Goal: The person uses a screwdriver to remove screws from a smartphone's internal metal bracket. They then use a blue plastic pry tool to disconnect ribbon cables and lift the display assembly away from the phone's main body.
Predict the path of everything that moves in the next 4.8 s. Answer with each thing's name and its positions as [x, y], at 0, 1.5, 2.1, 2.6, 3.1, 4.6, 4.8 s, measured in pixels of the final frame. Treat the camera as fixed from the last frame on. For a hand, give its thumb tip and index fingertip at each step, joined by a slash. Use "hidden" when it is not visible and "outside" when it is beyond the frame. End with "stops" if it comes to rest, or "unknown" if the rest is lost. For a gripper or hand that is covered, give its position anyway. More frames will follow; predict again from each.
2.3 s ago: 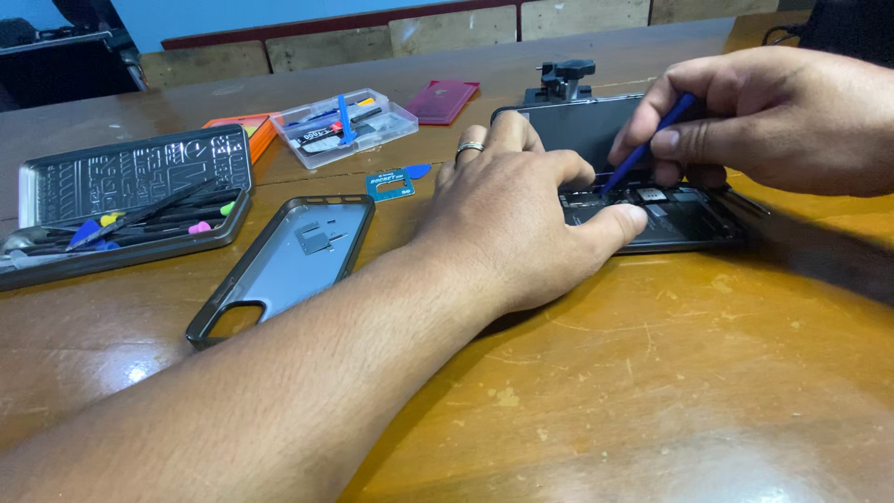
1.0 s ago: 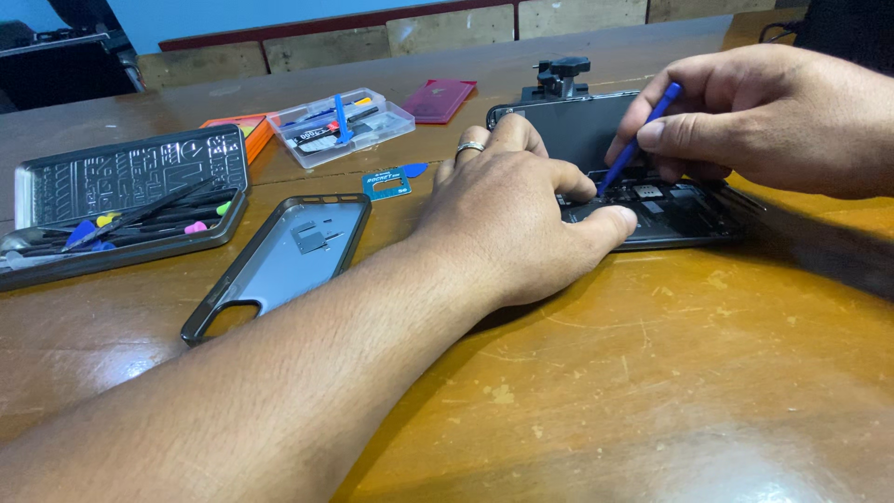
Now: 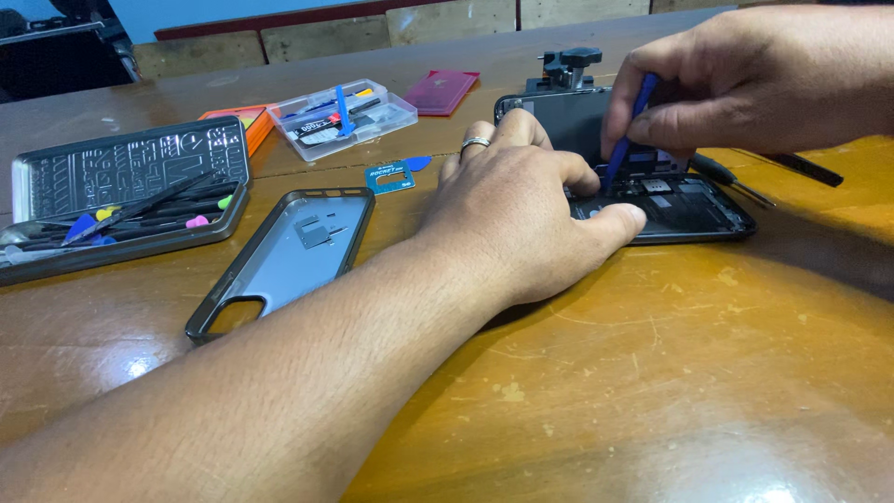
blue plastic pry tool: [629, 131] [710, 54] [710, 71] [733, 30] [724, 60] [677, 148] [695, 111]
phone display assembly: [576, 126] [600, 125] [606, 126] [610, 94] [566, 32] [485, 37] [486, 41]
left hand: [634, 230]/[590, 194] [636, 237]/[575, 197] [544, 120]/[519, 129] [533, 117]/[488, 101] [533, 51]/[542, 77] [445, 59]/[462, 73] [444, 60]/[461, 72]
right hand: [638, 142]/[623, 137] [682, 94]/[674, 95] [674, 95]/[659, 116] [693, 55]/[674, 67] [669, 16]/[669, 37] [644, 185]/[616, 186] [657, 160]/[633, 156]

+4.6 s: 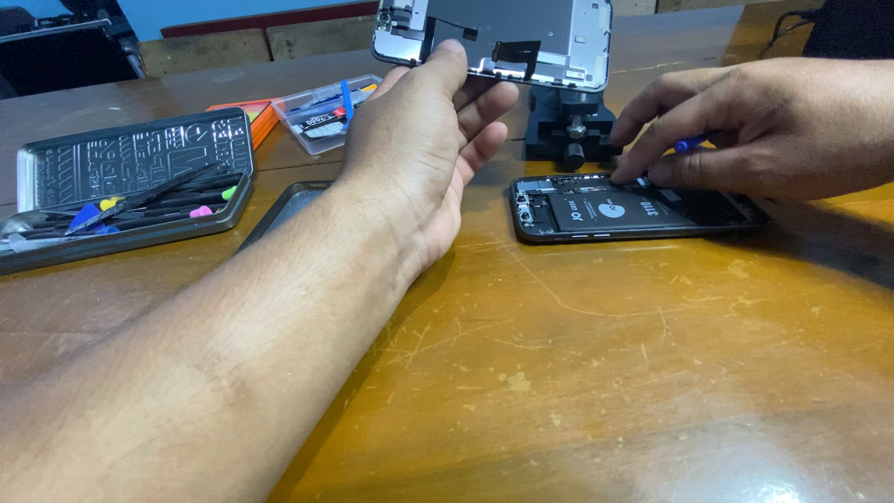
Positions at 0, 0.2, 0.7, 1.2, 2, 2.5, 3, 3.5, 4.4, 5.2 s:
blue plastic pry tool: [691, 144] [710, 106] [711, 139] [673, 140] [659, 148] [657, 143] [652, 152] [667, 142] [691, 131] [735, 137]
opened smartphone body: [636, 207] [636, 207] [632, 204] [610, 202] [608, 203] [608, 203] [608, 203] [608, 203] [608, 203] [601, 208]
right hand: [656, 182]/[627, 184] [670, 156]/[644, 153] [689, 238]/[660, 167] [628, 230]/[604, 181] [612, 229]/[599, 189] [612, 224]/[595, 184] [604, 228]/[593, 184] [609, 214]/[605, 181] [631, 203]/[631, 174] [701, 236]/[679, 169]

